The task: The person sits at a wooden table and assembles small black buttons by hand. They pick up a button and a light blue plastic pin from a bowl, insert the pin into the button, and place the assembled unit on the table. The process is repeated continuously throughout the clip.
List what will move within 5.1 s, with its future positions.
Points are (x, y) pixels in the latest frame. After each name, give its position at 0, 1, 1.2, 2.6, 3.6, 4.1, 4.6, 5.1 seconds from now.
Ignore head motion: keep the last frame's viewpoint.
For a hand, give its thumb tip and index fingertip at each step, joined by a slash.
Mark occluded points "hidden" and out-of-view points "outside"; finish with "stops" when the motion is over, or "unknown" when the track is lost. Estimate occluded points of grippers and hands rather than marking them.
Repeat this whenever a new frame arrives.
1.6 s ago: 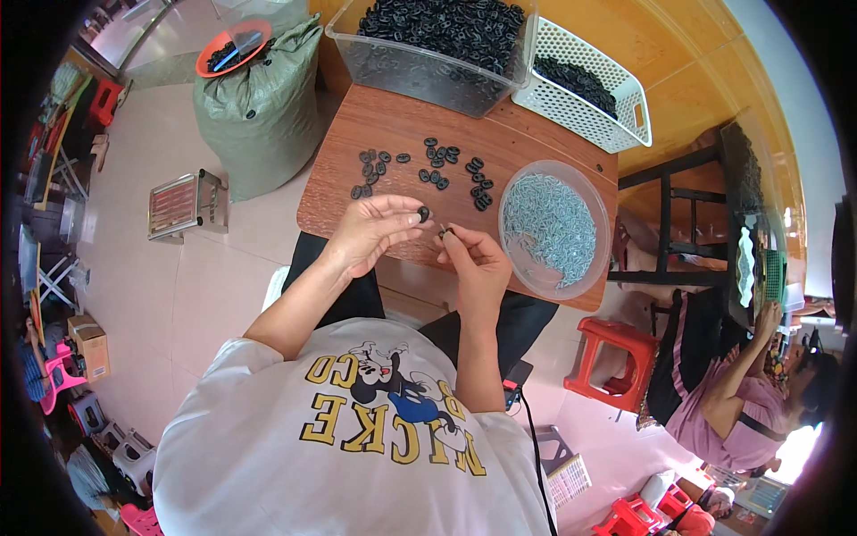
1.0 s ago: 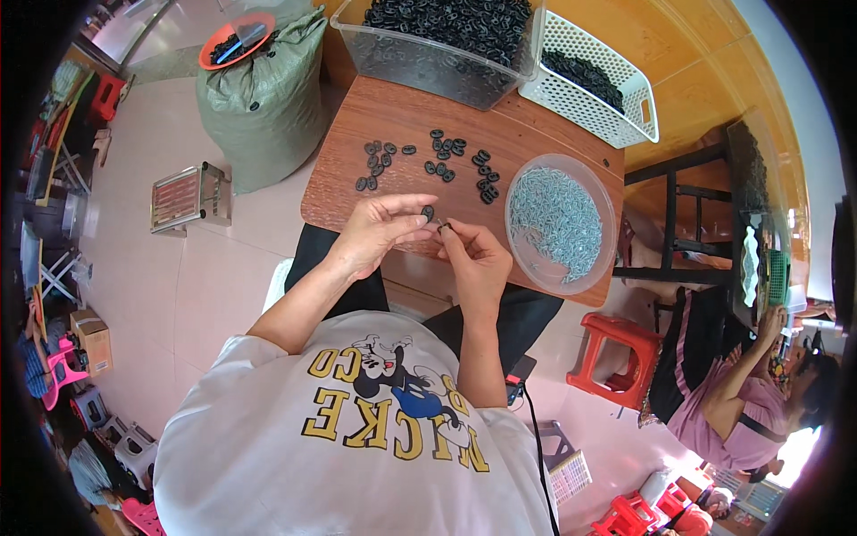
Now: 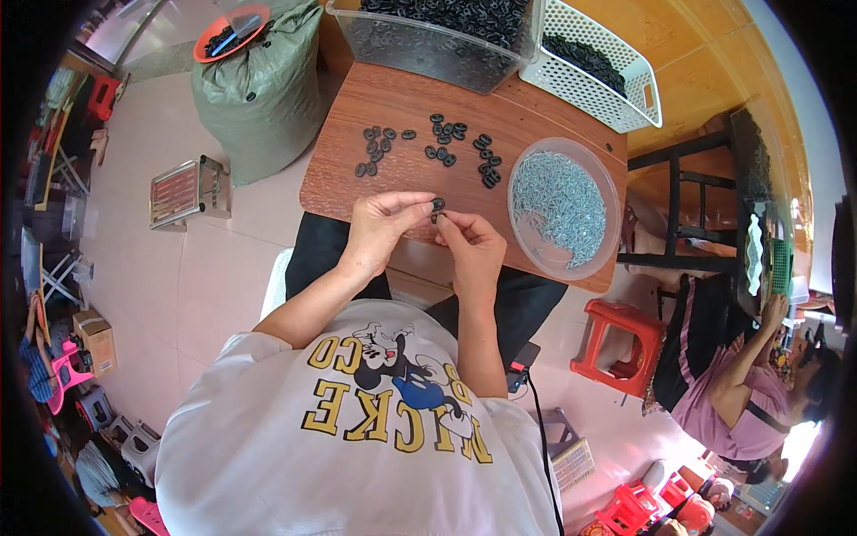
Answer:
black oval button piece: (408, 134) (408, 134) (408, 134) (408, 134) (410, 145) (412, 214) (448, 240) (467, 250)
left hand: (426, 205)/(431, 199) (427, 227)/(436, 207) (424, 229)/(432, 209) (379, 210)/(384, 188) (378, 214)/(389, 208) (404, 216)/(407, 212) (450, 235)/(452, 238) (466, 252)/(468, 247)
right hand: (441, 220)/(443, 214) (440, 229)/(442, 202) (437, 229)/(440, 203) (573, 75)/(584, 65) (401, 152)/(403, 145) (418, 225)/(419, 216) (462, 253)/(463, 244) (473, 261)/(475, 252)

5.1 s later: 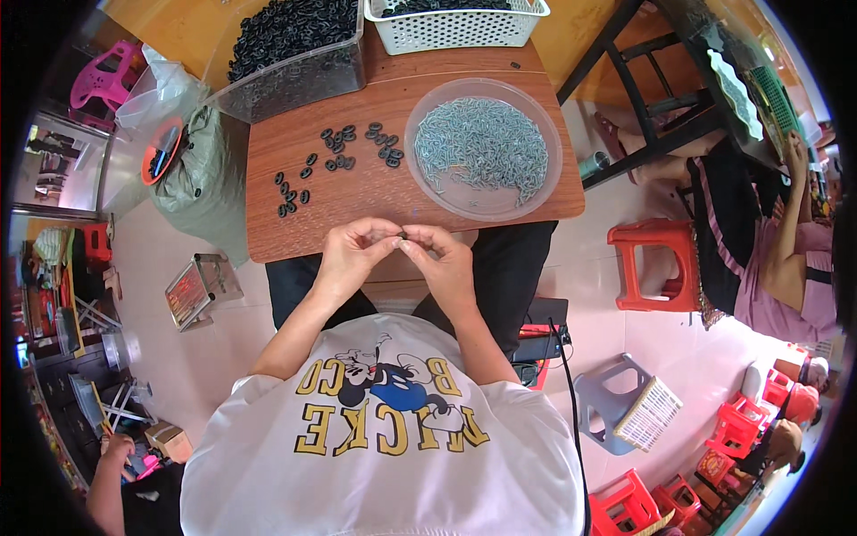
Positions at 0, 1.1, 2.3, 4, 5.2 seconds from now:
black oval button piece: (403, 236) (437, 239) (457, 245) (394, 209) (390, 222)
left hand: (395, 239)/(397, 233) (430, 240)/(430, 236) (453, 180)/(460, 175) (373, 205)/(374, 197) (370, 219)/(373, 209)
right hand: (406, 244)/(407, 235) (440, 245)/(442, 235) (459, 248)/(459, 242) (394, 216)/(394, 203) (391, 229)/(393, 220)

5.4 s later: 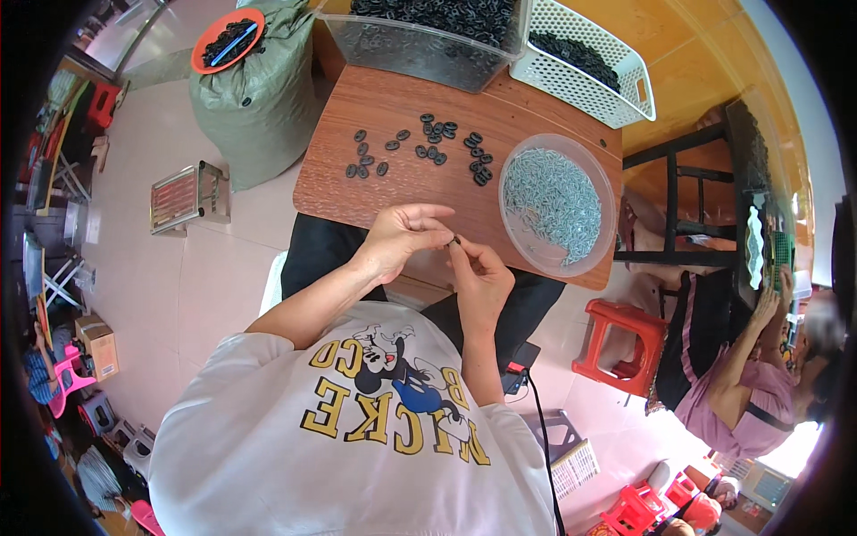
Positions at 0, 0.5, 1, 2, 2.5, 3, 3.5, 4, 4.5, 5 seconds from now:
black oval button piece: (457, 240) (463, 240) (456, 241) (456, 216) (449, 219) (447, 225) (443, 225) (439, 224) (443, 224) (445, 228)
black oval button piece: hidden hidden hidden (436, 193) (448, 202) (442, 206) (445, 213) (441, 214) (443, 219) (445, 225)
left hand: (445, 235)/(449, 217) (435, 202)/(432, 185) (435, 194)/(439, 182) (424, 188)/(435, 182) (435, 198)/(449, 192) (430, 200)/(438, 193) (431, 209)/(440, 202) (430, 216)/(436, 207) (435, 235)/(442, 212) (431, 238)/(443, 217)
right hand: (456, 248)/(457, 242) (465, 243)/(466, 238) (458, 249)/(458, 241) (459, 219)/(460, 213) (450, 223)/(451, 222) (449, 227)/(448, 229) (446, 228)/(445, 227) (444, 227)/(443, 225) (447, 231)/(454, 209) (447, 235)/(452, 214)

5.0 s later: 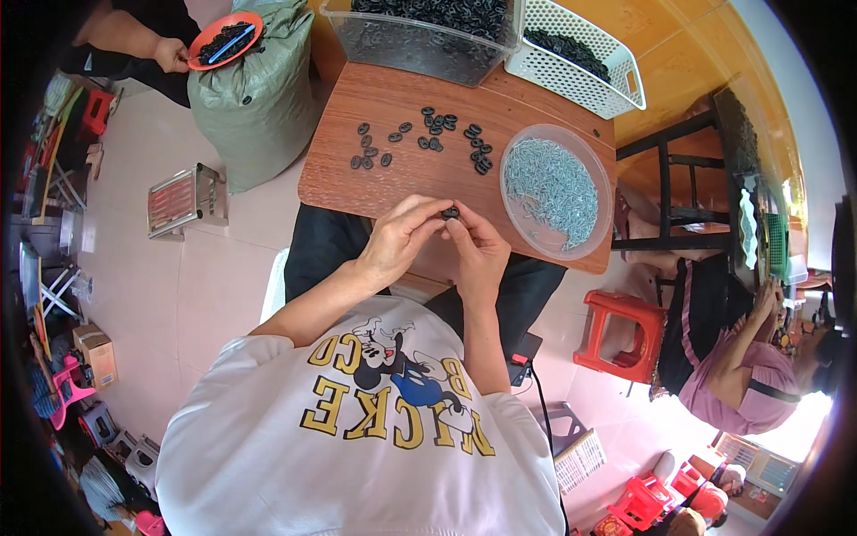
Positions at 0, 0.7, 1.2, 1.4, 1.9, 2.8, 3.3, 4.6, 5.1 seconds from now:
black oval button piece: hidden hidden hidden (437, 147) (439, 164) (457, 264) (477, 269) (451, 211) (450, 214)
left hand: (436, 225)/(447, 203) (432, 223)/(430, 181) (410, 206)/(415, 186) (410, 191)/(418, 180) (425, 164)/(429, 146) (535, 222)/(538, 217) (535, 220)/(536, 215) (435, 203)/(441, 197) (436, 206)/(442, 198)
right hand: (451, 221)/(456, 201) (455, 210)/(452, 199) (484, 125)/(484, 120) (438, 153)/(447, 148) (444, 170)/(448, 161) (463, 265)/(457, 253) (482, 271)/(479, 259) (458, 215)/(457, 208) (455, 219)/(456, 214)

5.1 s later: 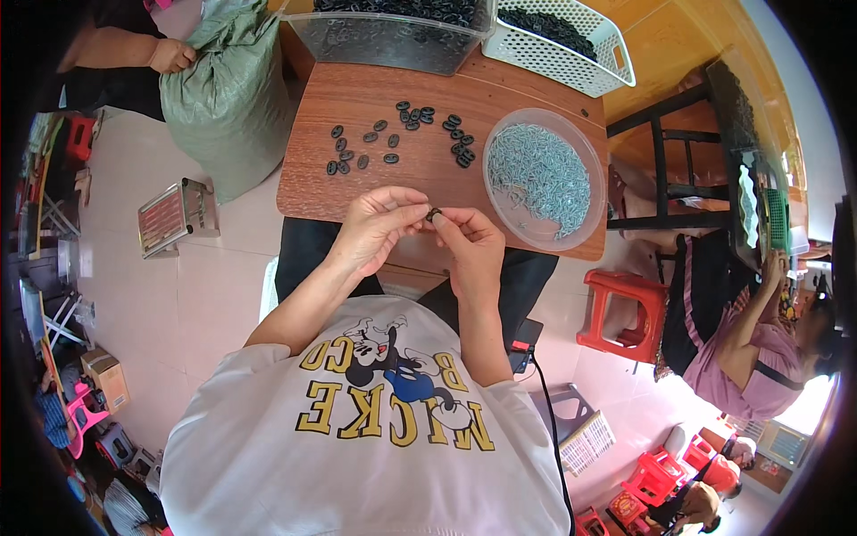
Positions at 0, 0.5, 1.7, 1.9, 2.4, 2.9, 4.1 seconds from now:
black oval button piece: (433, 214) (429, 217) (421, 218) (421, 224) (413, 229) (431, 224) (421, 197)
black oval button piece: (391, 158) (391, 158) (391, 158) (391, 158) (391, 158) hidden (404, 186)
left hand: (417, 208)/(423, 198) (411, 210)/(418, 197) (409, 218)/(414, 203) (410, 220)/(412, 204) (402, 225)/(404, 208) (397, 168)/(402, 154) (393, 190)/(399, 176)
right hand: (438, 219)/(438, 214) (435, 223)/(435, 217) (428, 224)/(427, 223) (427, 230)/(426, 229) (419, 232)/(420, 231) (436, 228)/(436, 220) (429, 200)/(430, 196)

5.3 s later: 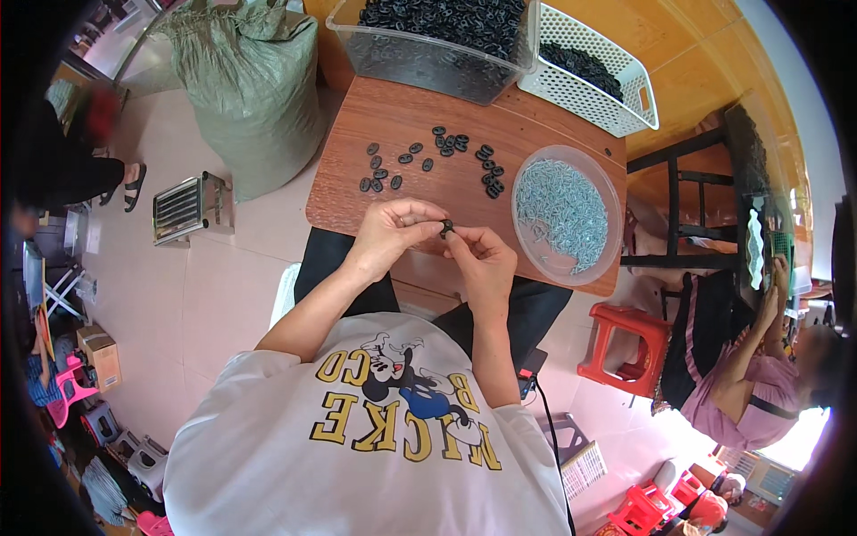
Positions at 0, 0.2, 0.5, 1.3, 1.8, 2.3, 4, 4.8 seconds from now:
black oval button piece: hidden hidden hidden hidden hidden hidden (447, 212) (505, 282)
left hand: (436, 226)/(442, 215) (438, 236)/(446, 221) (441, 242)/(449, 218) (433, 246)/(442, 228) (415, 219)/(416, 184) (411, 220)/(420, 205) (371, 216)/(379, 206) (536, 235)/(538, 229)
right hand: (452, 236)/(452, 233) (453, 234)/(455, 225) (450, 238)/(455, 214) (446, 245)/(448, 226) (455, 238)/(451, 226) (512, 129)/(518, 112) (458, 224)/(464, 215) (505, 286)/(505, 280)

